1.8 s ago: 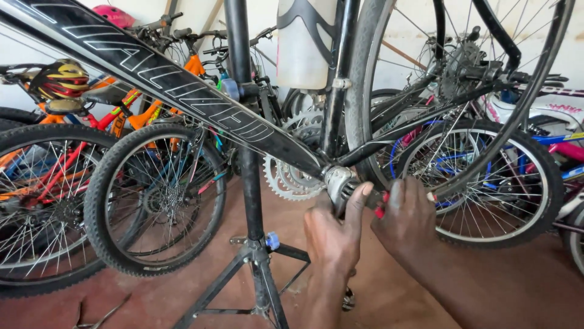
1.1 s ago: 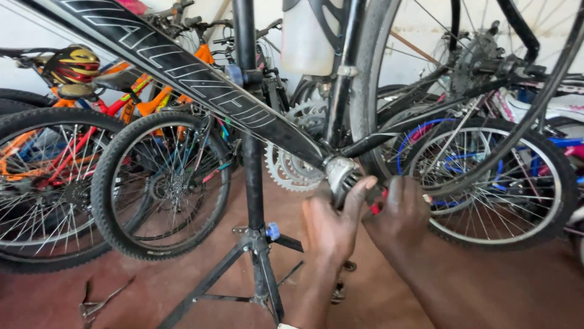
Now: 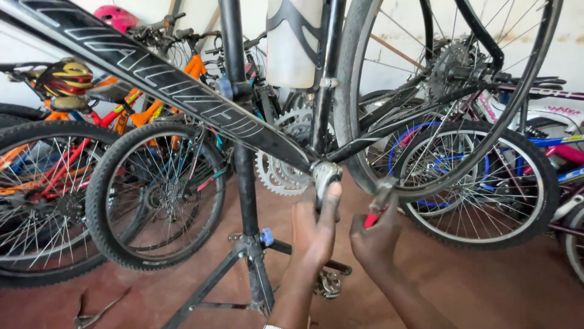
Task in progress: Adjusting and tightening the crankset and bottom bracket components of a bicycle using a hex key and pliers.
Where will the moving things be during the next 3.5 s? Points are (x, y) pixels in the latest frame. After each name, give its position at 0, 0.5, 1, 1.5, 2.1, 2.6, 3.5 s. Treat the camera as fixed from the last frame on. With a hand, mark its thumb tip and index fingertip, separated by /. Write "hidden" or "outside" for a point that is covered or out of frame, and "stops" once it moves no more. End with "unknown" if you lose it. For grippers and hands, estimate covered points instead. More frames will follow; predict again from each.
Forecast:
red-handled pliers: (378, 205) (380, 191) (373, 187) (371, 173) (354, 185) (379, 174) (421, 295)
silver crank arm with pedal: (324, 212) (324, 210) (325, 211) (327, 210) (324, 211) (326, 215) (321, 235)
left hand: (339, 192)/(333, 217) (331, 184)/(337, 206) (318, 176)/(344, 207) (316, 174)/(341, 213) (312, 175)/(335, 210) (314, 175)/(342, 206) (405, 299)/(404, 323)
right hand: (364, 217)/(373, 209) (366, 202)/(371, 195) (349, 200)/(354, 191) (338, 180)/(338, 164) (342, 184)/(327, 159) (353, 171)/(357, 171) (398, 288)/(401, 295)

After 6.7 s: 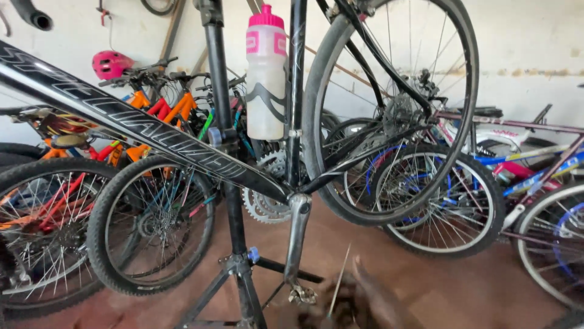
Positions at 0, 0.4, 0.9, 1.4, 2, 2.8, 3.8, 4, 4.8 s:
teal T-handle hex key: (334, 300) (350, 203) (361, 159) (358, 146) (354, 150) (358, 153) (357, 193) (359, 195) (359, 201)
silver crank arm with pedal: (297, 239) (301, 224) (309, 211) (315, 215) (313, 220) (311, 218) (300, 214) (294, 215) (292, 220)
left hand: (318, 298)/(313, 305) (295, 187)/(294, 208) (286, 190)/(309, 200) (295, 189)/(309, 200) (294, 191)/(310, 205) (295, 187)/(311, 207) (303, 177)/(301, 198) (297, 175)/(308, 203) (291, 178)/(315, 207)
right hand: (356, 257)/(324, 289) (362, 180)/(347, 200) (369, 169)/(366, 157) (380, 154)/(376, 142) (375, 157)/(372, 145) (368, 151)/(366, 154) (367, 196)/(360, 193) (375, 204)/(360, 197) (379, 210)/(368, 210)

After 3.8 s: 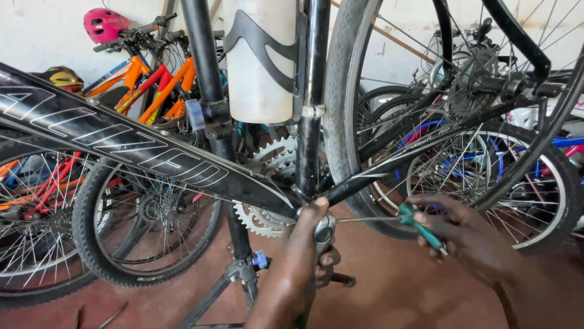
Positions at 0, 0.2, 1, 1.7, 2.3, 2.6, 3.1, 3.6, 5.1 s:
teal T-handle hex key: (411, 220) (415, 227) (416, 234) (411, 248) (410, 250) (418, 245) (456, 235) (470, 65) (354, 78)
silver crank arm with pedal: (316, 265) (306, 266) (303, 270) (303, 271) (299, 271) (300, 275) (292, 280) (263, 258) (245, 263)
left hand: (323, 197)/(319, 235) (312, 196)/(330, 244) (302, 199)/(341, 247) (307, 202)/(338, 247) (310, 202)/(335, 261) (307, 207)/(339, 257) (314, 215)/(327, 257) (212, 267)/(267, 250) (276, 254)/(284, 230)
right hand: (422, 220)/(409, 210) (443, 242)/(409, 218) (445, 248)/(423, 240) (442, 276)/(414, 241) (400, 233)/(419, 258) (411, 222)/(412, 241) (462, 207)/(444, 208) (447, 63)/(430, 32) (340, 74)/(322, 57)

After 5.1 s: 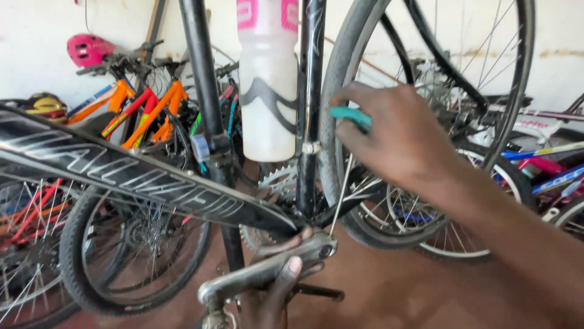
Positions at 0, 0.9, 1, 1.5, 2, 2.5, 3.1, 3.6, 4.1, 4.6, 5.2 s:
teal T-handle hex key: (354, 122) (351, 140) (355, 137) (354, 141) (348, 139) (336, 125) (359, 124) (357, 137) (350, 138) (345, 132) (331, 131)
left hand: (297, 261)/(300, 241) (290, 271)/(296, 245) (289, 271)/(295, 246) (285, 261)/(294, 240) (285, 263)/(293, 242) (286, 261)/(293, 241) (289, 251)/(287, 249) (284, 249)/(278, 253) (281, 248)/(268, 239) (285, 248)/(269, 233) (279, 251)/(267, 235)
right hand: (344, 119)/(329, 105) (366, 151)/(355, 128) (357, 145)/(355, 132) (355, 110)/(354, 121) (328, 125)/(360, 128) (335, 135)/(332, 133) (352, 127)/(352, 109) (357, 146)/(357, 117) (352, 123)/(353, 119) (341, 129)/(347, 125) (311, 126)/(346, 138)

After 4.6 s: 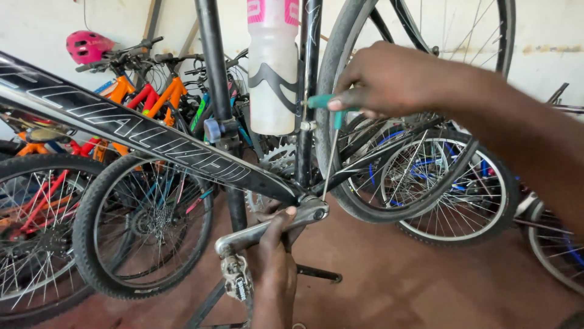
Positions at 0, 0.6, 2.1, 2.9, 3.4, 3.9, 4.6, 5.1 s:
teal T-handle hex key: (337, 110) (326, 109) (327, 172) (318, 180) (322, 178) (324, 182) (321, 165) (334, 149)
silver crank arm with pedal: (271, 229) (267, 232) (270, 233) (268, 234) (270, 235) (255, 255) (262, 238) (273, 241)
left hand: (289, 210)/(274, 201) (283, 212)/(273, 203) (276, 198)/(307, 203) (290, 209)/(289, 207) (282, 198)/(276, 216) (252, 217)/(274, 250) (257, 204)/(262, 216) (307, 221)/(323, 238)
right hand: (334, 106)/(339, 105) (309, 104)/(338, 115) (328, 176)/(324, 179) (342, 187)/(318, 184) (359, 188)/(363, 209) (297, 201)/(290, 202) (311, 164)/(300, 170) (324, 164)/(339, 170)

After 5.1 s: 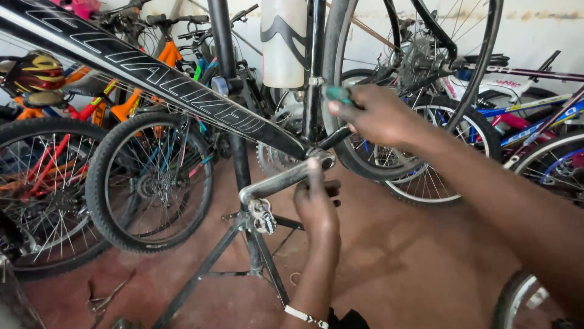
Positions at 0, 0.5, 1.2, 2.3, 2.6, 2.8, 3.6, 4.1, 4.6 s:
teal T-handle hex key: (339, 97) (339, 135) (330, 128) (328, 128) (325, 129) (324, 129) (341, 130) (350, 132) (293, 129)
silver crank arm with pedal: (286, 178) (287, 181) (291, 193) (283, 178) (279, 179) (280, 179) (283, 172) (290, 172) (280, 165)
left hand: (314, 160)/(327, 177) (315, 153)/(317, 156) (314, 159)/(317, 160) (310, 148)/(317, 155) (308, 152)/(312, 155) (310, 152)/(313, 156) (302, 136)/(308, 160) (264, 148)/(290, 180) (280, 125)/(291, 158)
right hand: (330, 109)/(342, 117) (338, 135)/(341, 132) (336, 128)/(325, 122) (327, 135)/(328, 138) (318, 135)/(333, 138) (320, 146)/(339, 137) (359, 139)/(354, 129) (389, 139)/(375, 159) (308, 152)/(297, 152)

